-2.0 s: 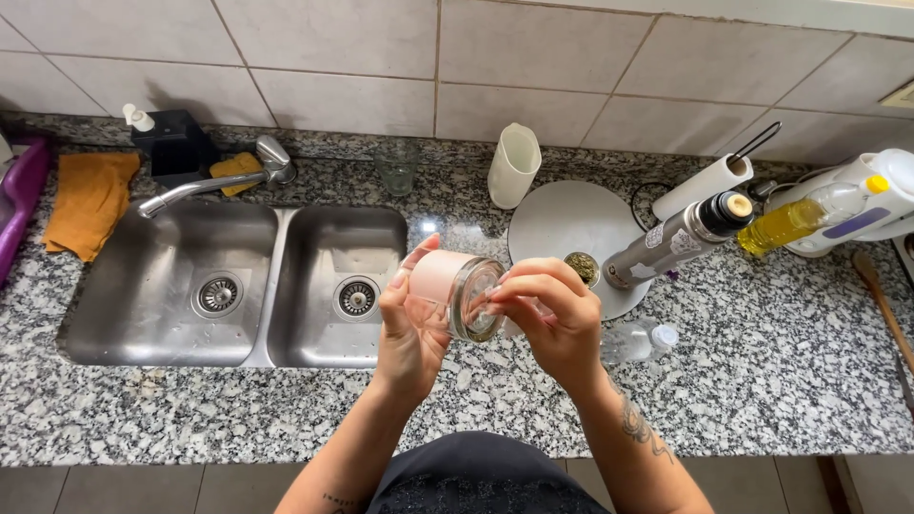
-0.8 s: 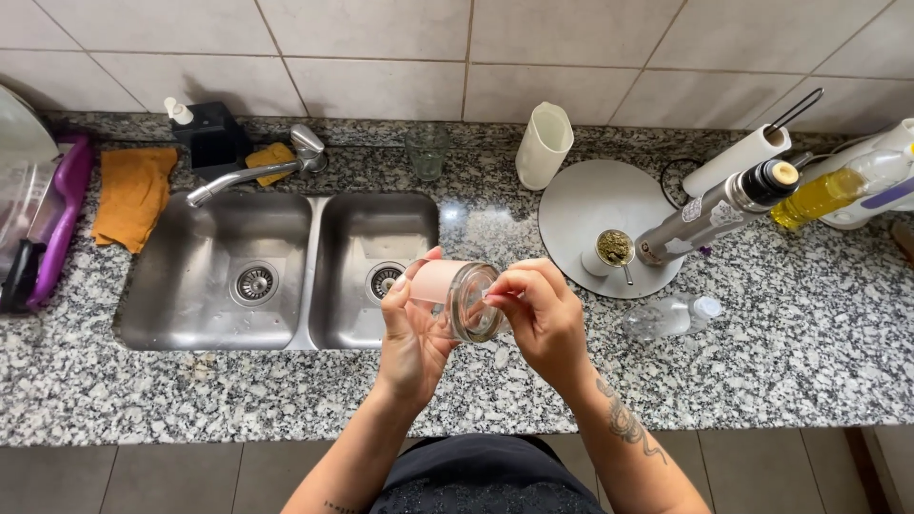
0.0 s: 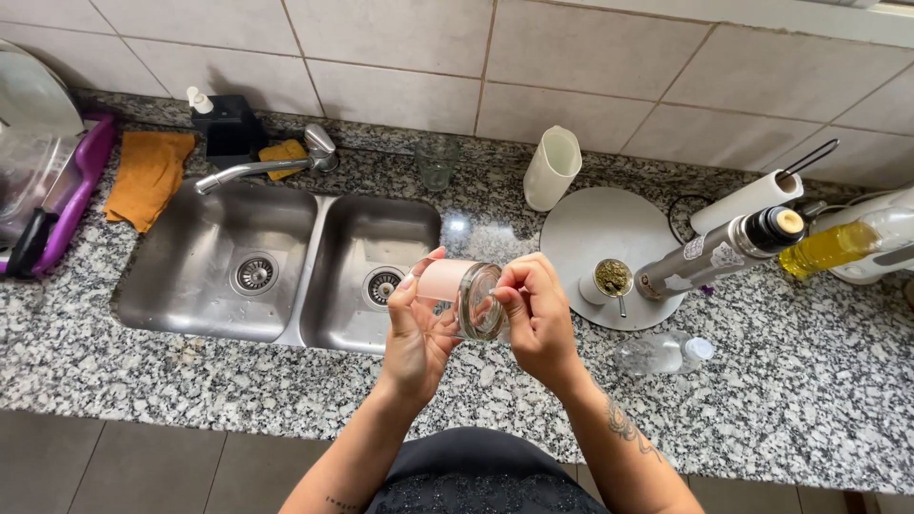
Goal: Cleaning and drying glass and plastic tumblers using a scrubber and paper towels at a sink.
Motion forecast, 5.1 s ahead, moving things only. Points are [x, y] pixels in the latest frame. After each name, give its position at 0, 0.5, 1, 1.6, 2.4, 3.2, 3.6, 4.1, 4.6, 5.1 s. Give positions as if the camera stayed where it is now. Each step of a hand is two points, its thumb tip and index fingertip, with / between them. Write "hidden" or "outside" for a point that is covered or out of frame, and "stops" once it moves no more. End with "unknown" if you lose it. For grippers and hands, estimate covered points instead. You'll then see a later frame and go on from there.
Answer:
glass tumbler with pink label: [463, 296] [455, 303] [462, 309] [470, 296] [468, 291] [429, 272] [433, 276] [435, 284] [453, 287] [446, 286]
crumpled white paper towel: hidden [504, 339] [507, 339] [511, 339] hidden [514, 350] [517, 361] stops
steel wool scrubber: hidden hidden hidden hidden hidden [550, 297] [550, 297] [544, 312] [498, 256] [505, 259]
left hand: [410, 281]/[438, 253] [401, 288]/[434, 263] [409, 293]/[439, 266] [412, 279]/[444, 253] [413, 277]/[441, 250] [382, 259]/[407, 243] [389, 262]/[409, 251] [387, 267]/[422, 254] [405, 274]/[439, 264] [407, 274]/[440, 267]
right hand: [500, 285]/[501, 292] [506, 291]/[506, 299] [497, 303]/[500, 306] [515, 284]/[509, 289] [508, 278]/[508, 289] [499, 319]/[499, 313] [518, 344]/[508, 340] [551, 321]/[539, 312] [479, 294]/[466, 284] [496, 300]/[474, 286]

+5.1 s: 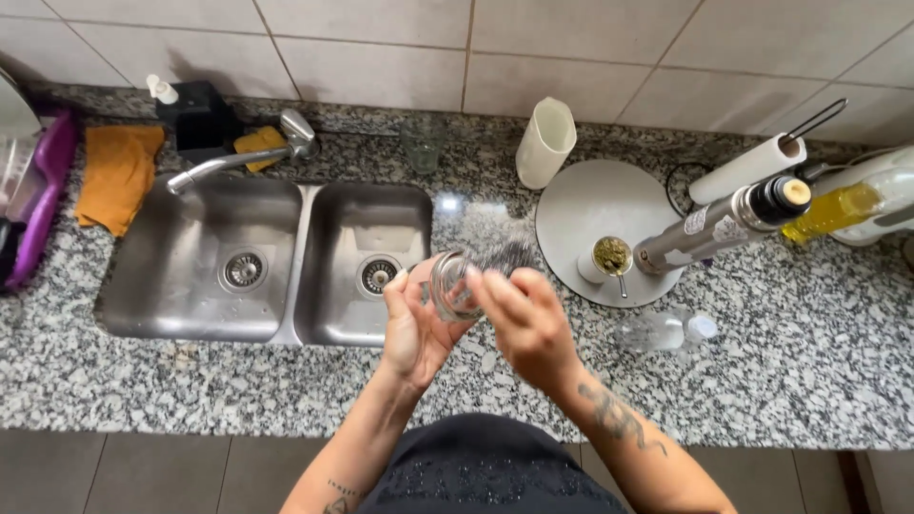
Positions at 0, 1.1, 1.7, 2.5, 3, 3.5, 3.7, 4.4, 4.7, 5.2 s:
glass tumbler with pink label: [446, 284] [447, 285] [437, 280] [453, 290] [453, 279] [462, 287] [448, 281] [458, 291] stops
crumpled white paper towel: [527, 349] [527, 349] [527, 349] [454, 275] [467, 302] [473, 275] [460, 331] [474, 273] [484, 266] [453, 311]
steel wool scrubber: [507, 260] [501, 271] hidden hidden hidden hidden [523, 281] stops
left hand: [404, 275]/[438, 264] [401, 276]/[431, 269] [386, 271]/[421, 267] [413, 273]/[446, 264] [403, 269]/[438, 251] [416, 271]/[455, 253] [395, 272]/[441, 253] [413, 275]/[446, 254] [418, 278]/[452, 257] [414, 275]/[455, 256]
right hand: [499, 301]/[476, 287] [498, 300]/[471, 287] [523, 305]/[528, 274] [470, 295]/[467, 279] [487, 306]/[474, 304] [496, 288]/[477, 285] [490, 334]/[478, 321] [483, 292]/[478, 279] [496, 285]/[490, 281] [481, 318]/[473, 312]

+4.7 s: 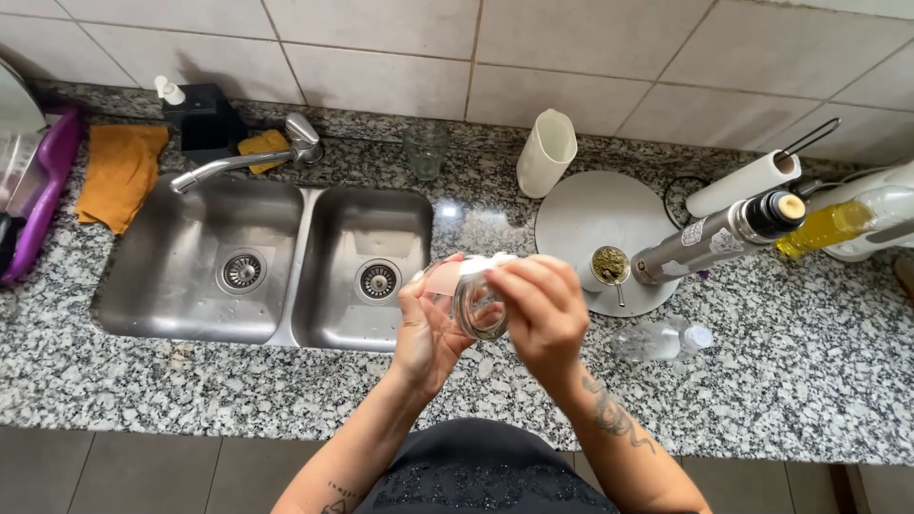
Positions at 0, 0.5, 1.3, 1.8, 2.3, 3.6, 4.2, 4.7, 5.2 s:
glass tumbler with pink label: [466, 296] [461, 291] [422, 320] [461, 353] [474, 366] [467, 308] [492, 360] [482, 327] [457, 298]
crumpled white paper towel: [486, 266] [454, 309] [540, 334] [512, 345] hidden [499, 350] [539, 366] [525, 352] [514, 340]
left hand: [418, 278]/[453, 259] [415, 275]/[456, 258] [367, 285]/[432, 260] [409, 352]/[452, 272] [417, 361]/[462, 289] [485, 368]/[443, 251] [480, 417]/[501, 284] [428, 276]/[490, 280] [417, 276]/[445, 258]
right hand: [497, 285]/[491, 281] [482, 316]/[474, 310] [550, 340]/[544, 330] [518, 342]/[511, 337] [501, 324]/[449, 323] [518, 347]/[508, 344] [536, 406]/[524, 375] [487, 359]/[482, 350] [527, 359]/[506, 336]

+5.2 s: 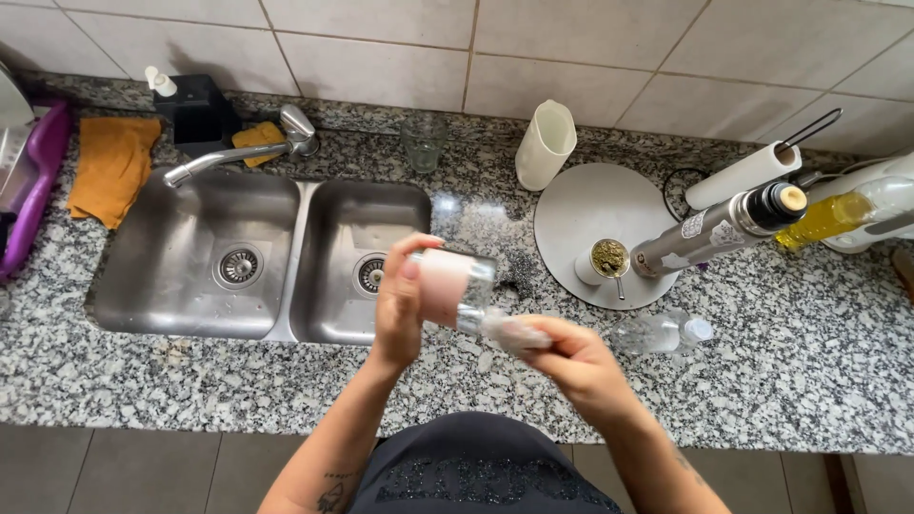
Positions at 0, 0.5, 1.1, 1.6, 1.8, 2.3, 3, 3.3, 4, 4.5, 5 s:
glass tumbler with pink label: [453, 290] [471, 304] [455, 295] [493, 298] [504, 301] [491, 298] [469, 294] [471, 291] [472, 292] [452, 279] [483, 309]
crumpled white paper towel: [511, 333] [530, 319] [548, 306] [519, 299] [534, 300] [592, 258] [494, 248] [468, 259] [499, 259] [480, 293] [468, 271]
left hand: [413, 268]/[441, 250] [428, 255]/[469, 258] [405, 260]/[442, 253] [449, 308]/[474, 257] [474, 378]/[489, 259] [503, 358]/[477, 251] [496, 348]/[444, 261] [496, 329]/[442, 264] [488, 345]/[441, 260] [485, 324]/[425, 255] [510, 353]/[453, 282]
right hand: [524, 351]/[503, 328] [490, 305]/[479, 309] [555, 325]/[549, 307] [531, 299]/[509, 288] [539, 290]/[521, 289] [594, 268]/[590, 263] [561, 333]/[498, 225] [558, 262]/[469, 244] [479, 355]/[506, 265] [457, 387]/[476, 288] [560, 271]/[452, 254]

